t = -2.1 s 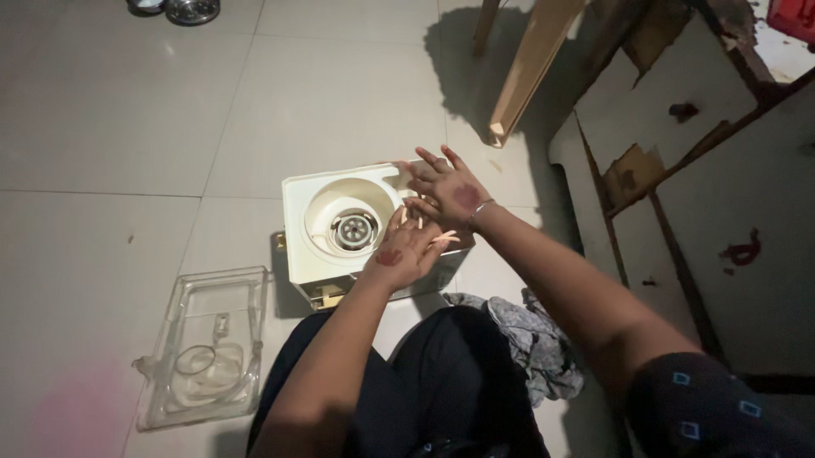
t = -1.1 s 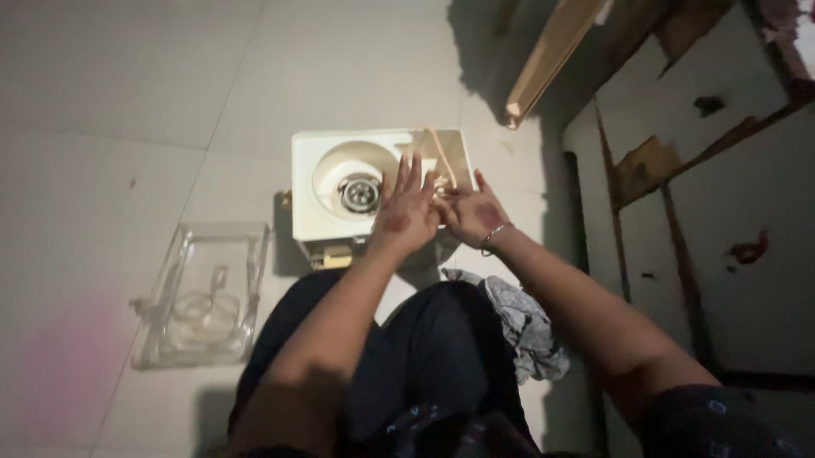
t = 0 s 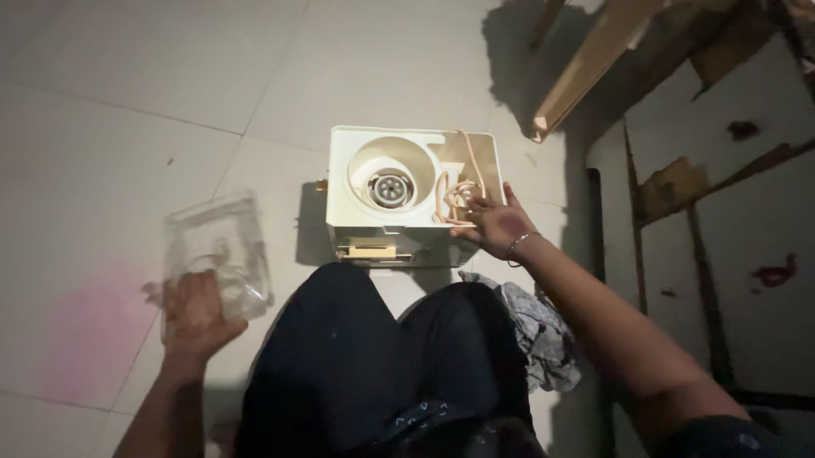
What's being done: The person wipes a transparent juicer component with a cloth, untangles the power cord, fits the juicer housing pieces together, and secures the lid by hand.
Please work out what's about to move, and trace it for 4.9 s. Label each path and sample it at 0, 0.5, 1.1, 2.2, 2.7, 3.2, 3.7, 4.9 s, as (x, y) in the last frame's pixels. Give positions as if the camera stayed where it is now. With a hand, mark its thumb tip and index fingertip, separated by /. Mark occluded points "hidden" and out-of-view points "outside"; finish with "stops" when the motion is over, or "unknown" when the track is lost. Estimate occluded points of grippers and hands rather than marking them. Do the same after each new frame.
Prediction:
transparent juicer lid: (216, 258) (209, 123) (432, 152) (423, 163) (433, 165) (435, 165) (439, 159) (444, 163)
left hand: (248, 313)/(216, 266) (209, 165)/(149, 111) (347, 110)/(381, 154) (374, 159)/(337, 114) (383, 233)/(416, 172) (386, 227)/(415, 178) (385, 233)/(412, 178) (366, 158)/(344, 126)
right hand: (454, 237)/(459, 214) (446, 237)/(458, 211) (450, 235)/(465, 215) (450, 235)/(456, 211) (450, 233)/(457, 209) (450, 234)/(464, 209) (460, 227)/(466, 215) (471, 261)/(522, 217)

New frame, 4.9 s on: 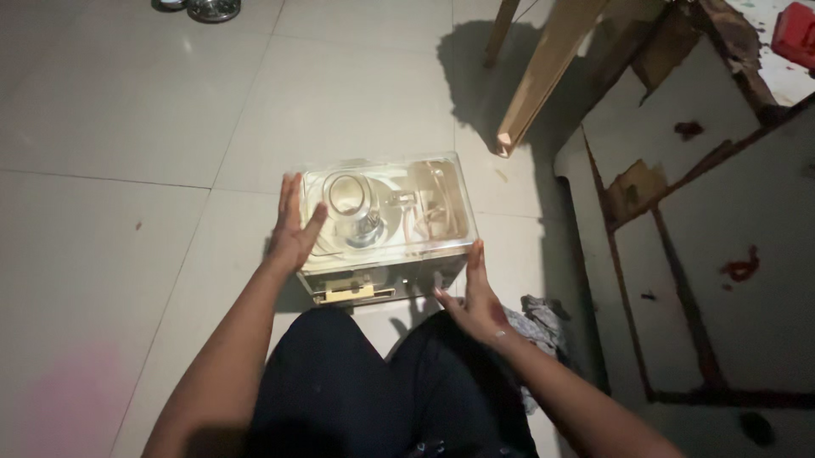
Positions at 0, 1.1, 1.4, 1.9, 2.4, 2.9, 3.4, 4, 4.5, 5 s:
cream juicer base: (387, 234) (387, 234) (387, 234) (387, 234) (387, 234) (370, 295) (377, 217) (363, 214) (369, 214) (376, 215)
transparent juicer lid: (385, 209) (418, 343) (418, 343) (418, 343) (418, 343) (375, 323) (378, 206) (363, 210) (367, 212) (363, 205)
left hand: (320, 206)/(294, 179) (192, 442)/(167, 428) (193, 407)/(158, 376) (192, 299)/(208, 262) (219, 283)/(226, 264) (225, 252)/(273, 243) (267, 224)/(291, 224) (267, 236)/(280, 237) (271, 242)/(293, 239) (301, 212)/(321, 213)
right hand: (438, 290)/(480, 240) outside outside outside (469, 386)/(456, 369) (398, 388)/(437, 359) (418, 272)/(420, 269) (410, 269)/(417, 252) (423, 251)/(435, 239) (385, 287)/(412, 265)

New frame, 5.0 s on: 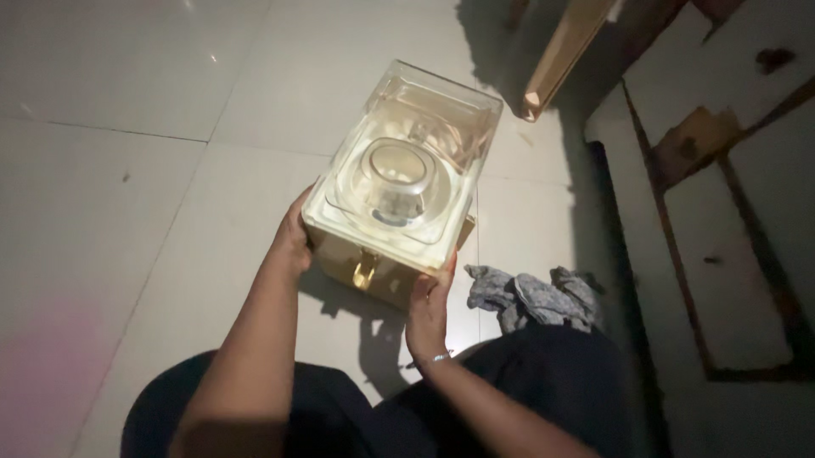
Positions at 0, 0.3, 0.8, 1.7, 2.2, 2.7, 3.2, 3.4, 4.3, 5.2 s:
cream juicer base: (400, 191) (395, 183) (411, 180) (398, 185) (398, 184) (397, 181) (399, 177) (399, 175) (410, 180) (400, 175)
transparent juicer lid: (405, 163) (403, 159) (413, 145) (406, 151) (405, 152) (405, 151) (406, 151) stops
left hand: (317, 182)/(339, 184) (318, 185)/(341, 187) (364, 240)/(363, 234) (371, 250)/(360, 221) (368, 253)/(355, 211) (362, 229)/(357, 214) (364, 246)/(345, 215) (369, 241)/(360, 223) (369, 242)/(370, 246) (382, 220)/(367, 206)
right hand: (423, 273)/(451, 248) (423, 273)/(449, 245) (493, 228)/(486, 214) (457, 199)/(482, 165) (458, 198)/(473, 173) stops

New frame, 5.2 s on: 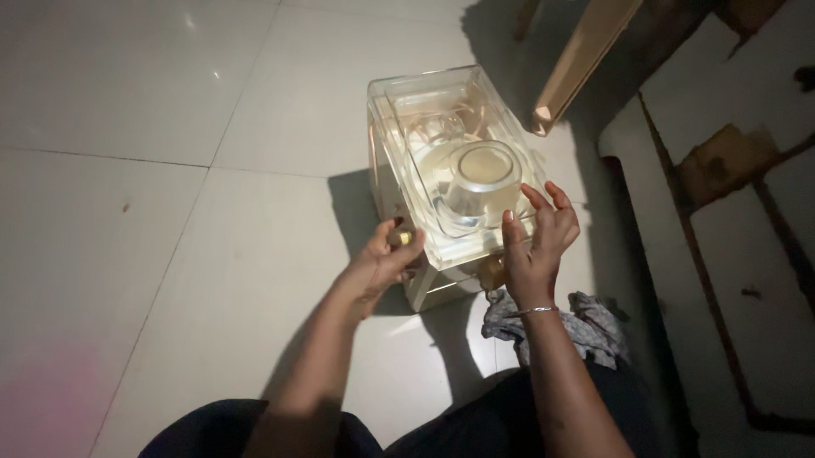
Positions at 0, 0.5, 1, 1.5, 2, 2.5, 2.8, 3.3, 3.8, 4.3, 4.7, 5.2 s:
cream juicer base: (452, 191) (457, 202) (470, 193) (471, 188) (473, 187) (479, 186) (482, 191) (476, 207) (458, 196) (420, 203) (435, 191) (405, 199)
transparent juicer lid: (458, 163) (465, 168) (478, 160) (479, 155) (480, 155) (485, 155) (490, 163) (485, 173) (466, 167) (427, 177) (445, 169) (405, 175)
left hand: (423, 238)/(398, 223) (396, 255)/(387, 201) (407, 231)/(404, 205) (420, 220)/(413, 210) (405, 220)/(412, 213) (445, 215)/(426, 192) (431, 211)/(423, 198) (442, 210)/(405, 183) (467, 284)/(415, 223) (337, 244)/(321, 245) (465, 263)/(377, 253) (406, 242)/(321, 237)
right hand: (505, 218)/(522, 190) (455, 213)/(423, 182) (403, 209)/(391, 169) (408, 210)/(388, 180) (412, 216)/(388, 185) (395, 235)/(398, 197) (396, 232)/(399, 193) (593, 245)/(615, 236) (524, 259)/(515, 242) (431, 362)/(421, 321) (541, 197)/(528, 193) (512, 163)/(491, 175)

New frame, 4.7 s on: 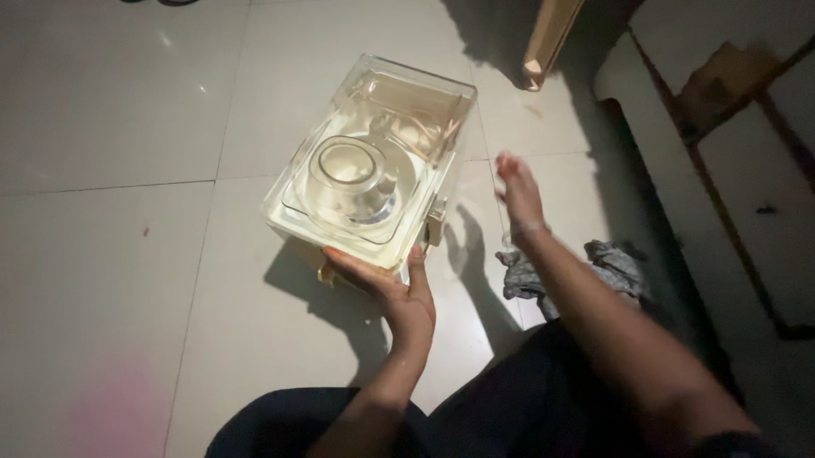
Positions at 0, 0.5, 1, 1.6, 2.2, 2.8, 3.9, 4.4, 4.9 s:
cream juicer base: (372, 181) (360, 189) (332, 188) (341, 202) (338, 204) (345, 209) (330, 207) (346, 211) (346, 211)
transparent juicer lid: (372, 158) (353, 167) (325, 165) (343, 179) (342, 186) (342, 183) stops
grey patterned cloth: (579, 275) (579, 275) (579, 275) (579, 275) (579, 275) (579, 275) (572, 273) (532, 288) (512, 315)
left hand: (418, 247)/(327, 252) (357, 236)/(278, 244) (306, 226)/(245, 283) (276, 223)/(240, 247) (365, 242)/(294, 258) (311, 232)/(260, 246) (269, 244)/(251, 239) (492, 317)/(465, 277) (489, 331)/(464, 298)
right hand: (509, 159)/(502, 156) (469, 130)/(459, 144) (461, 159)/(429, 174) (450, 250)/(435, 248) (432, 305)/(433, 269) (429, 310)/(426, 270) (546, 298)/(546, 281) (524, 262)/(511, 262) (639, 225)/(629, 231)

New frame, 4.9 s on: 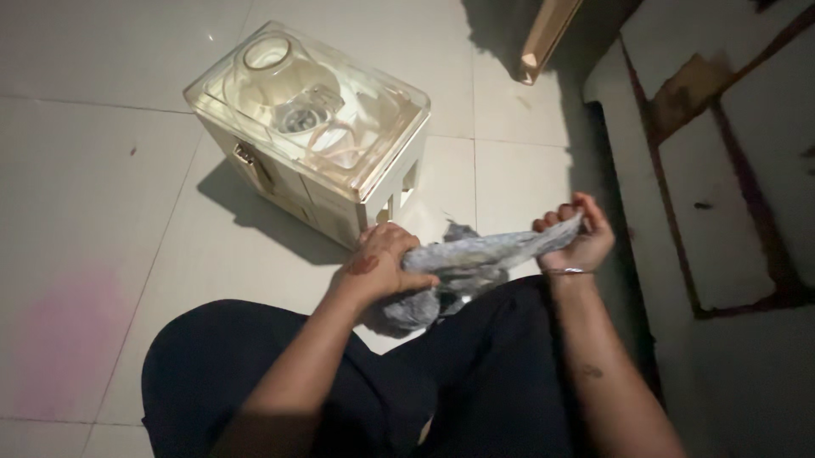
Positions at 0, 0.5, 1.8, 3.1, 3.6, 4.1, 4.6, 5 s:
cream juicer base: (312, 140) (312, 140) (312, 140) (312, 140) (312, 140) (312, 140) (312, 140) (320, 124)
grey patterned cloth: (456, 270) (421, 291) (433, 264) (428, 276) (442, 285) (426, 267) (443, 249) (415, 238)
left hand: (430, 280)/(414, 248) (446, 246)/(435, 227) (430, 238)/(409, 235) (426, 221)/(418, 205) (481, 306)/(469, 231) (448, 257)/(434, 207) (365, 161)/(296, 126) (397, 178)/(283, 144)
right hand: (588, 200)/(578, 204) (433, 281)/(428, 262) (475, 232)/(469, 210) (472, 248)/(470, 244) (484, 251)/(461, 248) (448, 254)/(449, 230) (494, 174)/(521, 146) (392, 187)/(436, 156)

